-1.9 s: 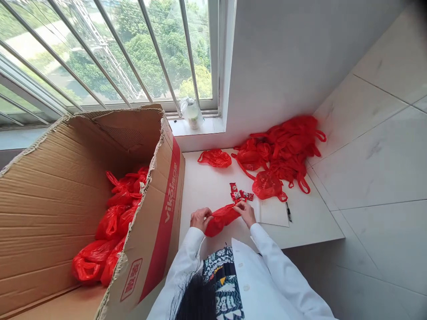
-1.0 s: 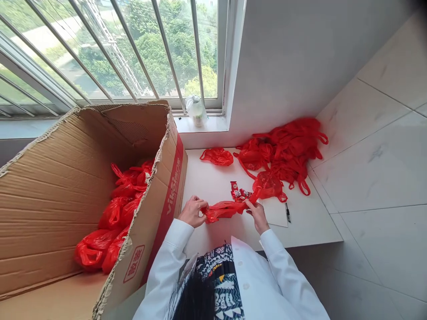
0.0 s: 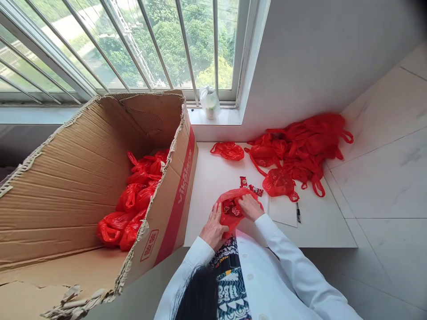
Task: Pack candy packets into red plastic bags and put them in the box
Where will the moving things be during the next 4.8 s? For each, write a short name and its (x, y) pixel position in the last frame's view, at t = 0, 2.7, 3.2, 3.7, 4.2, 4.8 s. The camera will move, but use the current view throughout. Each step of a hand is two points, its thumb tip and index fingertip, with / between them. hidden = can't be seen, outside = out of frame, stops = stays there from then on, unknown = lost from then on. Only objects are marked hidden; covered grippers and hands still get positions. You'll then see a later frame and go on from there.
left hand: (226, 235)/(224, 237) (221, 229)/(218, 231) (224, 234)/(220, 235) (219, 228)/(218, 230) (222, 228)/(220, 229) (227, 227)/(227, 228)

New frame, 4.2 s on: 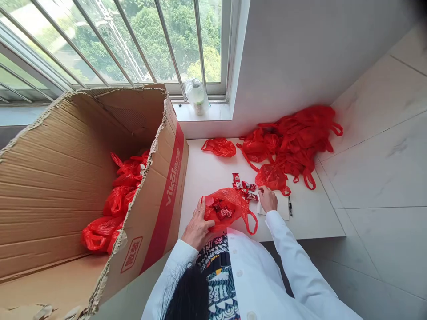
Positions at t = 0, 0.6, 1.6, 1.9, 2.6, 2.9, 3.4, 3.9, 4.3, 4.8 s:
red plastic bag with candy: (225, 209) (226, 208) (223, 211) (221, 210) (222, 209) (218, 208) (218, 211) stops
dark red candy packet: hidden hidden hidden (221, 213) (251, 192) (252, 193) hidden hidden hidden hidden
left hand: (213, 230)/(211, 231) (217, 229)/(217, 230) (214, 236)/(210, 237) (210, 235)/(207, 238) (207, 231)/(208, 232) (210, 224)/(211, 225) (201, 229)/(205, 231) (199, 232)/(201, 232) (201, 230)/(201, 233) (202, 229)/(205, 229)
right hand: (258, 192)/(257, 191) (246, 197)/(245, 191) (215, 207)/(214, 205) (225, 219)/(223, 216) (251, 196)/(249, 193) (230, 207)/(228, 194) (242, 196)/(238, 194) (240, 215)/(233, 208) (244, 179)/(243, 182) (238, 177)/(239, 177)

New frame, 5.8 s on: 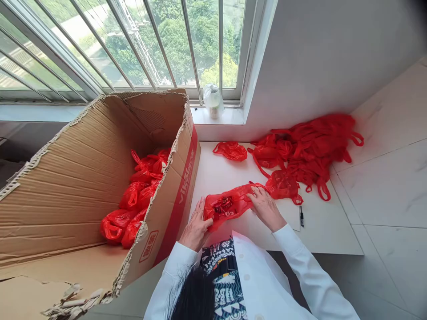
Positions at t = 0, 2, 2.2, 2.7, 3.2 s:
red plastic bag with candy: (227, 205) (246, 217) (235, 229) (230, 216) (232, 227)
right hand: (255, 205)/(248, 198) (217, 236)/(209, 226) (235, 209)/(227, 214) (234, 240)/(234, 242) (221, 216)/(213, 214)

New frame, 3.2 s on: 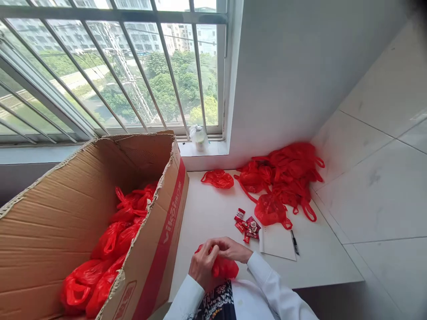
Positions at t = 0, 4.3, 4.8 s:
red plastic bag with candy: (271, 210) (258, 210) (209, 242)
left hand: (214, 253)/(217, 256) (224, 228)/(231, 231) (187, 233)/(213, 226)
right hand: (212, 254)/(203, 253) (259, 204)/(256, 205) (222, 251)/(216, 249)

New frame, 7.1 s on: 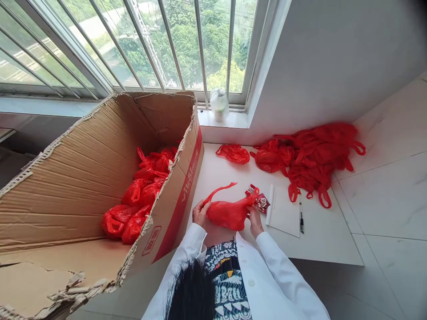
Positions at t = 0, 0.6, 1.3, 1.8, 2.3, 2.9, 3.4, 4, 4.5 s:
left hand: (211, 202)/(210, 208) (201, 211)/(205, 217) (192, 218)/(193, 215) (196, 213)/(202, 206) (194, 211)/(197, 206) (194, 211)/(196, 209) (210, 215)/(208, 209) (199, 212)/(197, 204) (207, 215)/(207, 209)
right hand: (248, 207)/(245, 206) (271, 207)/(267, 205) (245, 237)/(241, 209) (240, 221)/(237, 219) (229, 217)/(232, 215) (232, 209)/(230, 208) (253, 198)/(250, 197) (226, 209)/(224, 207) (223, 219)/(220, 217)

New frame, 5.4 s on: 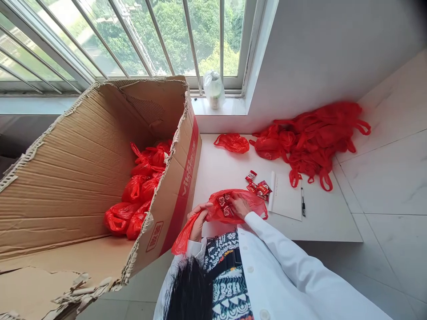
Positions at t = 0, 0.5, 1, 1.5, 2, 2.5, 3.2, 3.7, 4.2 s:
red and white candy packet: (251, 176) (251, 176) (251, 176) (251, 176) (253, 168) (266, 172) stops
left hand: (209, 208)/(212, 205) (209, 206)/(210, 202) (209, 206)/(210, 202) (211, 204)/(213, 201) (215, 205)/(216, 200) (215, 202)/(214, 192) (213, 209)/(213, 197) (217, 208)/(217, 194) (217, 207)/(218, 194)
right hand: (232, 205)/(229, 202) (222, 202)/(218, 197) (229, 200)/(227, 199) (268, 175)/(266, 173) (255, 173)/(254, 171) (248, 194)/(242, 190) (253, 205)/(248, 203) (264, 202)/(259, 192) (265, 196)/(262, 193)

